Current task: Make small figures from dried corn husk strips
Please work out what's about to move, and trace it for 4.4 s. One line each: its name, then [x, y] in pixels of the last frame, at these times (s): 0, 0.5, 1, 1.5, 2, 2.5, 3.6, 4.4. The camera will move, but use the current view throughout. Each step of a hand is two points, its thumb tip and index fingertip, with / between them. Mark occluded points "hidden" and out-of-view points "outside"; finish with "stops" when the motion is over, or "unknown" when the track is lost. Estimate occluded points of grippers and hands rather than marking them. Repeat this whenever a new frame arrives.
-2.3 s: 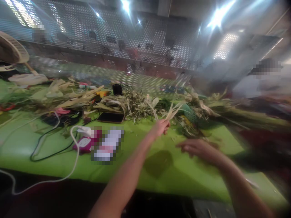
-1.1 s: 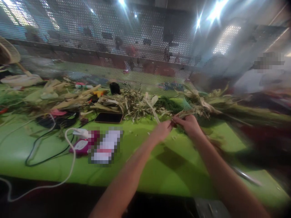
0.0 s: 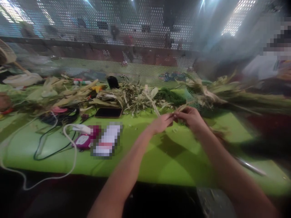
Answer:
bundle of dried corn husk strips: [176, 113] [147, 100] [151, 105] [158, 108] [165, 112] [154, 104] [144, 98] [163, 110]
left hand: [177, 118]/[179, 121] [150, 100]/[151, 105] [153, 104]/[155, 109] [159, 109]/[160, 113] [165, 114]/[166, 118] [155, 107]/[157, 111] [145, 98]/[147, 102] [165, 111]/[165, 116]
right hand: [174, 113]/[175, 114] [173, 117]/[171, 117] [167, 122]/[165, 122] [166, 123]/[165, 124] [169, 118]/[169, 118] [174, 116]/[174, 116] [194, 102]/[195, 101] [169, 117]/[169, 116]

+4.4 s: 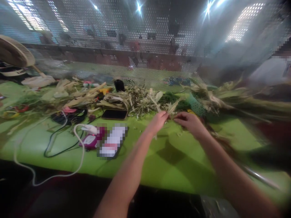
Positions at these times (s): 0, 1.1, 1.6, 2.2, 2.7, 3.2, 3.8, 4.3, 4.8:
bundle of dried corn husk strips: [168, 113] [174, 126] [167, 112] [171, 113] [161, 106] [172, 113] [171, 117] [177, 129] [158, 107]
left hand: [170, 114]/[170, 120] [173, 127]/[174, 131] [164, 114]/[166, 118] [171, 115]/[174, 120] [160, 110]/[162, 112] [168, 114]/[169, 118] [168, 117]/[169, 120] [173, 127]/[175, 129] [160, 107]/[161, 109]
right hand: [174, 120]/[174, 119] [185, 115]/[185, 116] [174, 123]/[173, 124] [179, 119]/[179, 120] [176, 128]/[173, 127] [171, 119]/[170, 117] [173, 121]/[171, 125] [179, 121]/[179, 123] [174, 127]/[172, 128]

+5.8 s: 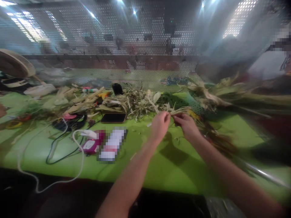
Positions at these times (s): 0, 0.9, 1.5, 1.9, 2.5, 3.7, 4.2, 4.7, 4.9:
bundle of dried corn husk strips: [173, 113] [174, 125] [177, 129] [177, 132] [176, 132] [167, 138] [168, 136] [169, 134] [172, 129]
left hand: [168, 116]/[170, 118] [172, 118]/[172, 119] [170, 115]/[170, 118] [175, 123]/[174, 121] [174, 120]/[173, 119] unknown
right hand: [172, 117]/[173, 117] [178, 114]/[180, 117] [174, 119]/[176, 121] [174, 118]/[177, 122] [177, 118]/[176, 119] [158, 128]/[155, 125] [124, 152]/[117, 154] [151, 120]/[151, 117] [171, 114]/[171, 112]

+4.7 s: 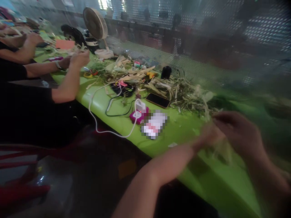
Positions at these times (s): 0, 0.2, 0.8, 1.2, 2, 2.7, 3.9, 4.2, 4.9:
bundle of dried corn husk strips: [221, 143] [223, 139] [221, 140] [214, 136] [215, 136] [214, 136] [223, 134] [219, 133] [221, 141]
left hand: [228, 130]/[230, 130] [227, 131]/[227, 129] [220, 128]/[225, 127] [218, 124]/[224, 125] [220, 126]/[224, 126] [226, 126]/[224, 125] [231, 122]/[223, 122] [231, 120]/[222, 122] [230, 130]/[223, 126]
right hand: [214, 120]/[213, 117] [237, 123]/[236, 121] [228, 130]/[228, 125] [227, 130]/[225, 126] [229, 129]/[225, 125] [230, 130]/[228, 129] [244, 127]/[246, 127] [240, 127]/[241, 127] [237, 127]/[237, 127]

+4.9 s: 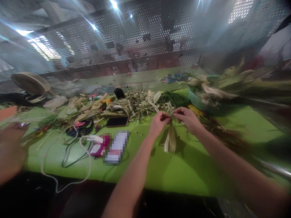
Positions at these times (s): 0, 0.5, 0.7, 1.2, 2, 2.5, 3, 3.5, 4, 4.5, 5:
right hand: [173, 115]/[175, 114] [172, 117]/[172, 117] [171, 119]/[170, 119] [170, 121]/[169, 122] [174, 115]/[173, 110] [175, 115]/[175, 116] [176, 116]/[175, 116] [170, 119]/[170, 120] [172, 116]/[171, 117] [172, 118]/[172, 119] [173, 119]/[172, 119]

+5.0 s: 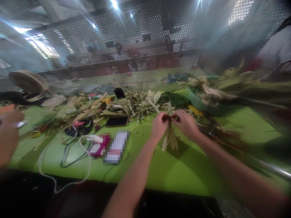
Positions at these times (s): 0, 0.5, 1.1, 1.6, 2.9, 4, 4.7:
left hand: [168, 120]/[170, 118] [169, 119]/[171, 117] [172, 120]/[169, 118] [169, 118]/[167, 118] [166, 119]/[167, 118] stops
right hand: [174, 119]/[173, 119] [174, 118]/[173, 118] [173, 118]/[173, 118] [173, 117]/[173, 116] [177, 116]/[177, 114] [174, 116]/[173, 115] [173, 120]/[170, 112]

